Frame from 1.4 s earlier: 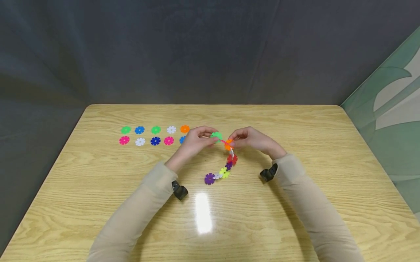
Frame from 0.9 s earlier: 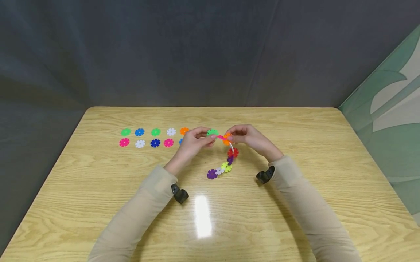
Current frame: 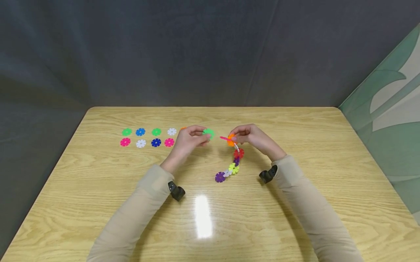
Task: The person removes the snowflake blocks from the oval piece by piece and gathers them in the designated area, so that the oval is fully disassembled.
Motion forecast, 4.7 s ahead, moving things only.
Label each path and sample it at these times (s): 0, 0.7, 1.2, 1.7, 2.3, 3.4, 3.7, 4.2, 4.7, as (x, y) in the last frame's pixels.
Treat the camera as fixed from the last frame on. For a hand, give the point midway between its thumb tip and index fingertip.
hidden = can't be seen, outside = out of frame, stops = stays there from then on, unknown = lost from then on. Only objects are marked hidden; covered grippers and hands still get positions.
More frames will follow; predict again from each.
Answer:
green snowflake block: (209, 134) (198, 138) (198, 141) (199, 144) hidden hidden hidden hidden hidden
purple snowflake block: (237, 162) (241, 158) (239, 161) (237, 161) (232, 161) (231, 164) (228, 163) (233, 162) (228, 161)
chain of yellow, white and purple snowflake blocks: (228, 172) (232, 170) (229, 171) (226, 171) (223, 172) (221, 174) (217, 171) (224, 172) (217, 168)
left hand: (213, 132) (202, 137) (202, 141) (201, 140) (218, 136) (227, 137) stops

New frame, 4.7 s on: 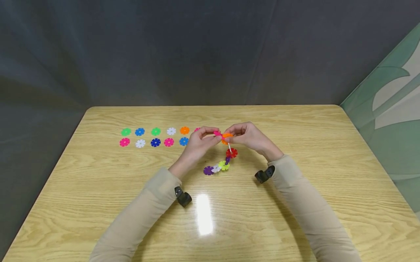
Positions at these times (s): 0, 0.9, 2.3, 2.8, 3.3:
pink snowflake block: (218, 134) (205, 136) (121, 149) (122, 154) (124, 157)
purple snowflake block: (228, 160) (225, 155) (228, 150) (229, 153) hidden
chain of yellow, white and purple snowflake blocks: (217, 168) (213, 165) (216, 158) (218, 162) hidden
left hand: (225, 134) (211, 133) (124, 149) (123, 153) unknown
right hand: (230, 139) (230, 139) (238, 134) (238, 133) unknown

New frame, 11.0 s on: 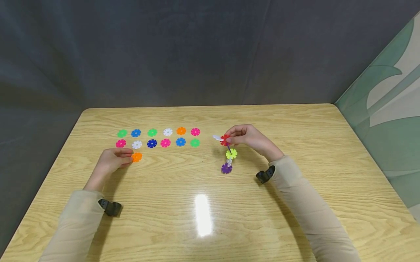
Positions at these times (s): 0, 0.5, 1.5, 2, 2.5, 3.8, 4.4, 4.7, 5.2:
white snowflake block: (217, 138) (216, 138) (209, 143) (209, 143) (209, 144) (198, 142) (175, 147) (161, 148) (150, 153)
red snowflake block: (224, 140) (223, 140) (218, 143) (217, 145) (219, 145) (221, 145) (222, 142) stops
left hand: (138, 155) (154, 145) (215, 142) (217, 143) (219, 145) (206, 141) (180, 144) (166, 146) (153, 150)
right hand: (231, 139) (229, 139) (222, 142) (221, 144) (221, 144) (224, 144) (228, 141) stops

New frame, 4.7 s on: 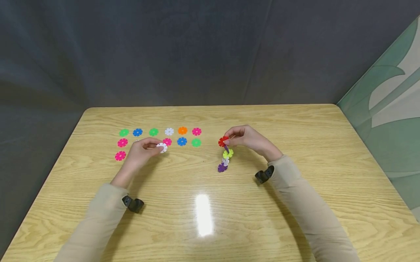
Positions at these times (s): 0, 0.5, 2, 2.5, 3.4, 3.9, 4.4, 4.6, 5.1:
white snowflake block: (162, 148) (151, 152) (153, 156) stops
red snowflake block: (223, 141) (223, 140) (220, 140) (217, 142) (209, 144) (205, 143) (203, 145) (204, 145) (200, 144)
purple snowflake block: (226, 148) (227, 148) (224, 148) (222, 150) (214, 151) (213, 147) stops
left hand: (167, 145) (155, 149) (168, 145) (204, 143) (215, 143) (212, 141) (211, 143) (211, 143) (207, 142)
right hand: (230, 141) (229, 140) (228, 138) (225, 140) (223, 150) stops

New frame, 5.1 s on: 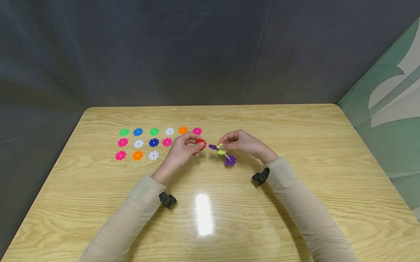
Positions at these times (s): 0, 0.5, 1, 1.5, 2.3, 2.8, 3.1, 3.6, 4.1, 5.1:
red snowflake block: (200, 144) (181, 146) (169, 150) (169, 152) stops
purple snowflake block: (213, 147) (217, 144) (218, 143) (218, 143) (218, 142) (216, 143) (214, 145) (212, 146) (212, 145) (212, 138)
left hand: (207, 142) (188, 144) (174, 148) (172, 151) (172, 153) (195, 144) (214, 145) (219, 146) (219, 143) (219, 136)

